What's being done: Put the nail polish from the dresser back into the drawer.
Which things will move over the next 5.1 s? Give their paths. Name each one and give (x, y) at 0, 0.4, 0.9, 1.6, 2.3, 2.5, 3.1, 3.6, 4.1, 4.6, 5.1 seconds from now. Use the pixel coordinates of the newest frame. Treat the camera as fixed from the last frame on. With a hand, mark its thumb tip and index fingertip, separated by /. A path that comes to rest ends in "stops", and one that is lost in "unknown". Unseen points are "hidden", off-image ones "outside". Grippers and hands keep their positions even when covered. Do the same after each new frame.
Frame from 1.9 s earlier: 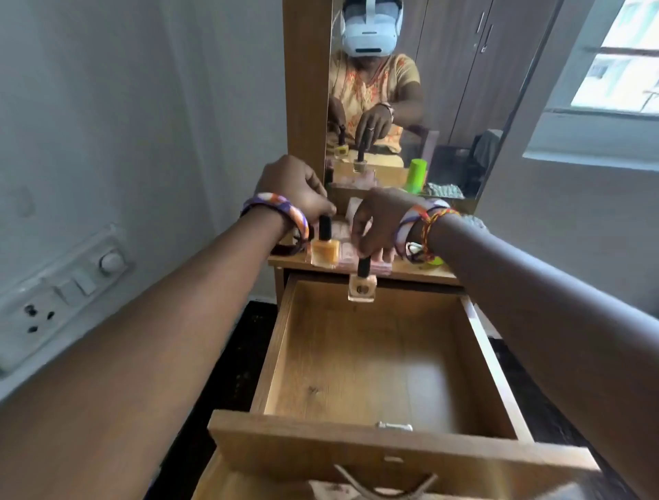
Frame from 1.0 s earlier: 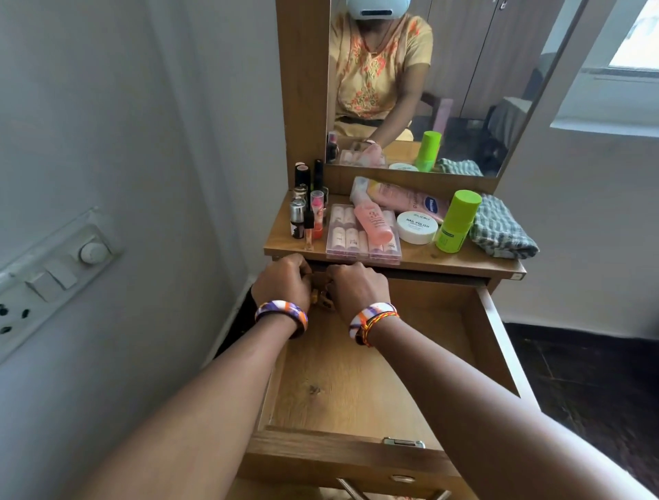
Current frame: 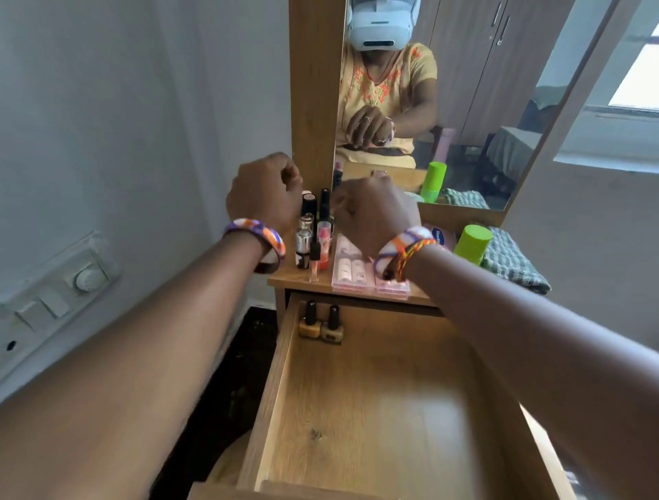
dark nail polish with white cap: hidden (305, 194) (301, 187) (313, 187) (310, 335) (305, 334) (304, 339) (304, 328) stops
green nail polish with black cap: hidden (325, 204) (330, 204) (354, 214) (334, 339) (328, 335) stops
tall black polish bottle with pink top: (309, 205) (309, 205) (309, 205) (309, 205) (309, 205) (309, 205) (309, 205) (309, 205) (308, 211) (318, 165) (318, 284)
black nail polish with white label: (324, 204) (324, 204) (324, 204) (324, 204) (324, 204) (324, 204) (324, 204) (324, 204) (325, 218) (345, 181) (340, 295)
left hand: (293, 169)/(295, 171) (296, 178)/(310, 173) (298, 178)/(304, 167) (316, 162)/(324, 144) (305, 311)/(320, 310) (301, 307)/(319, 307) (304, 310)/(310, 308) (311, 177)/(311, 175) (319, 188)/(315, 188) (332, 125)/(324, 122) (334, 253)/(329, 241)
right hand: (338, 198)/(331, 203) (335, 179)/(328, 174) (338, 179)/(333, 177) (370, 178)/(359, 165) (342, 316)/(330, 312) (337, 314)/(324, 307) (334, 318)/(316, 305) (344, 186)/(335, 191) (325, 198)/(328, 193) (359, 141)/(364, 148) (343, 250)/(349, 251)

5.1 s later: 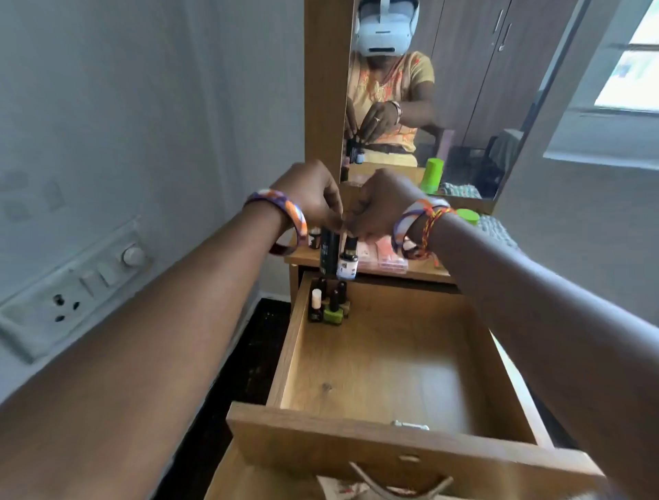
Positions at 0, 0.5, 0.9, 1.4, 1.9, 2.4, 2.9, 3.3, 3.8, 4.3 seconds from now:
tall black polish bottle with pink top: (329, 253) (320, 300) (314, 331) (312, 318) stops
black nail polish with white label: (348, 262) (335, 327) (328, 332) stops
slim peach bottle with black cap: (325, 239) (325, 239) (325, 239) (325, 239) (323, 245) (328, 278) (309, 355) (309, 355) (307, 347) (307, 347)
small pink and red tube: (334, 224) (334, 224) (334, 224) (334, 224) (334, 233) (348, 264) (325, 355) (319, 358) (318, 346) (318, 346)
pair of metallic-capped nail polishes: (315, 226) (315, 226) (315, 226) (315, 226) (315, 226) (315, 226) (315, 226) (315, 226) (315, 226) (315, 241)
left hand: (342, 227)/(339, 218) (318, 304)/(328, 297) (318, 308)/(322, 303) (309, 201)/(311, 194) (339, 225)/(325, 218) (334, 255)/(332, 249) (310, 327)/(313, 325) (311, 316)/(313, 309) (323, 241)/(317, 235) (329, 230)/(316, 217)
right hand: (350, 226)/(355, 226) (338, 304)/(334, 303) (330, 311)/(325, 306) (357, 196)/(341, 197) (337, 208)/(331, 208) (354, 241)/(348, 230) (329, 332)/(324, 325) (319, 335)/(317, 322) (342, 268)/(336, 259) (334, 213)/(331, 194)

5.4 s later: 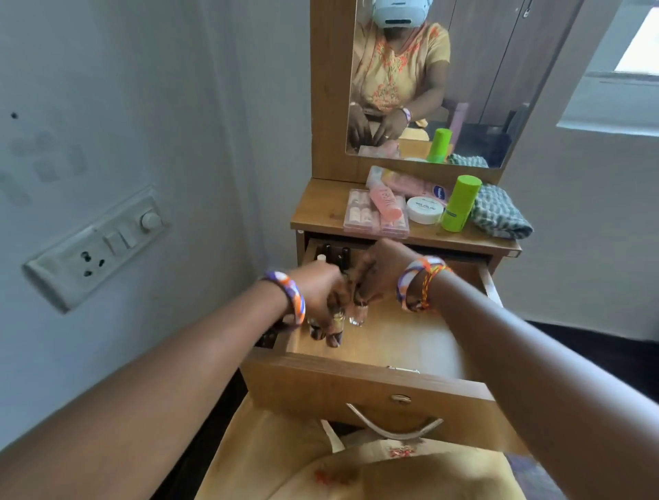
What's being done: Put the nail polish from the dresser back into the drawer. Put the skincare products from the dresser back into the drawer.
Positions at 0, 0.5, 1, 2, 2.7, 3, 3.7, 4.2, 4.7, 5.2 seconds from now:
clear nail polish with wide dark cap: (358, 308) (351, 333) (351, 342) (314, 350) (300, 351) stops
lime green bottle: (460, 203) (460, 203) (460, 203) (460, 203) (460, 203) (460, 203) (460, 203) (460, 203) (456, 209) (449, 270)
left hand: (333, 327)/(348, 311) (321, 327)/(336, 318) (321, 319)/(338, 310) (315, 281)/(313, 280) (300, 270)/(300, 274) (299, 271)/(299, 276) (312, 248)/(313, 252) (380, 190)/(371, 193) (424, 174)/(431, 161) (457, 285)/(449, 262)
right hand: (360, 297)/(354, 291) (350, 324)/(346, 309) (348, 336)/(343, 319) (332, 352)/(326, 352) (330, 353)/(311, 327) (329, 350)/(309, 326) (352, 338)/(339, 322) (401, 196)/(400, 187) (451, 202)/(447, 181) (448, 261)/(451, 249)

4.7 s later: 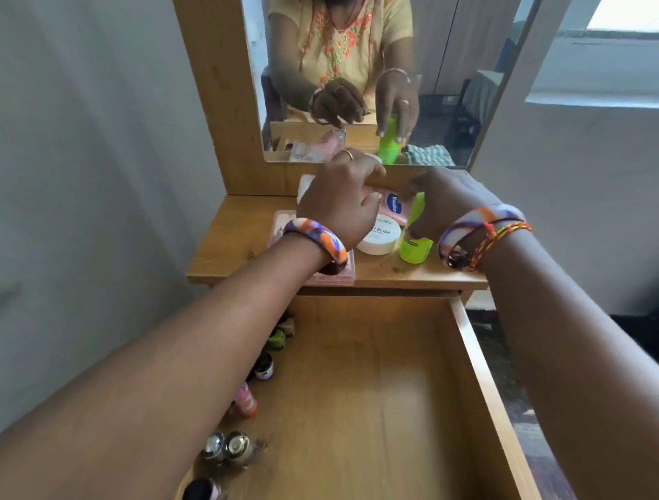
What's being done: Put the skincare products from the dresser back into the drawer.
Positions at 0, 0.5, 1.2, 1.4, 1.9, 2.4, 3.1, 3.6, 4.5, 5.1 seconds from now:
lime green bottle: (417, 233) (413, 306) (433, 323) (429, 317) (435, 320) stops
round white jar: (380, 234) (380, 234) (380, 234) (380, 234) (386, 232) (403, 253) (430, 370) (453, 471) stops
pink Vaseline tube: (387, 202) (387, 202) (387, 202) (387, 202) (387, 202) (387, 202) (387, 202) (387, 202) (335, 192) (335, 171)
pink spray bottle with white cap: (318, 227) (318, 227) (318, 227) (318, 227) (318, 227) (318, 227) (318, 227) (318, 227) (316, 229) (293, 221)
left hand: (368, 190)/(377, 170) (426, 355)/(413, 315) (427, 335)/(417, 328) (418, 333)/(408, 324) (396, 243)/(371, 210) (405, 279)/(398, 236) unknown
right hand: (409, 228)/(402, 196) (412, 290)/(416, 270) (456, 328)/(443, 301) (464, 325)/(450, 310) (405, 252)/(410, 225) (410, 266)/(414, 241) (433, 385)/(421, 365) (406, 345)/(397, 330) (354, 211)/(349, 185) (364, 166)/(352, 153)

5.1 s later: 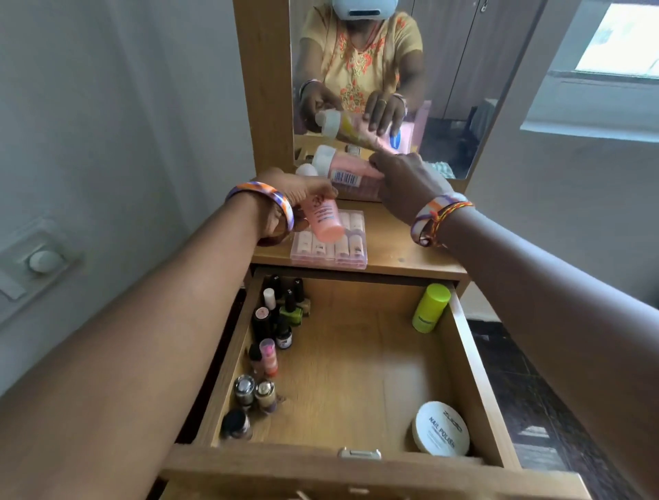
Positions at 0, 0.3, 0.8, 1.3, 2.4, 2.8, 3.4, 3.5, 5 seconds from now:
pink Vaseline tube: (356, 174) (377, 219) (370, 373) (351, 411) (357, 416) stops
pink spray bottle with white cap: (321, 210) (291, 239) (289, 279) (303, 304) (418, 365) (451, 375) (455, 379) (446, 374) (446, 374)
left hand: (336, 190)/(320, 190) (309, 216)/(287, 210) (308, 264)/(294, 257) (324, 290)/(315, 282) (425, 347)/(400, 343) unknown
right hand: (380, 171)/(371, 161) (393, 206)/(381, 201) (363, 344)/(357, 343) (358, 381)/(336, 384) (437, 347)/(414, 319) (455, 342)/(431, 324) (445, 345)/(425, 336) (433, 327)/(419, 326) unknown

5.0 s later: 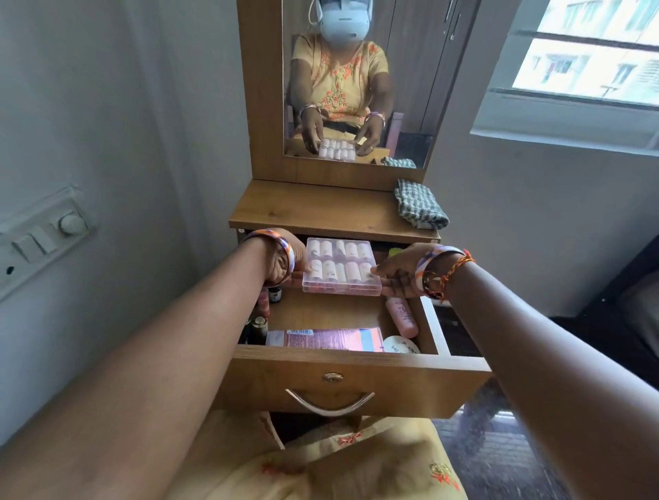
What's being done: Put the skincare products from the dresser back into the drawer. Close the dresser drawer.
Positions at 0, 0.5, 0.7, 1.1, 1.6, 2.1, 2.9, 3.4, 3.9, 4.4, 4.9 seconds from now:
wooden drawer with metal handle: (334, 313) (334, 313) (334, 313) (334, 313) (334, 313) (334, 313) (333, 318) (333, 309) (334, 300) (336, 274) (335, 257)

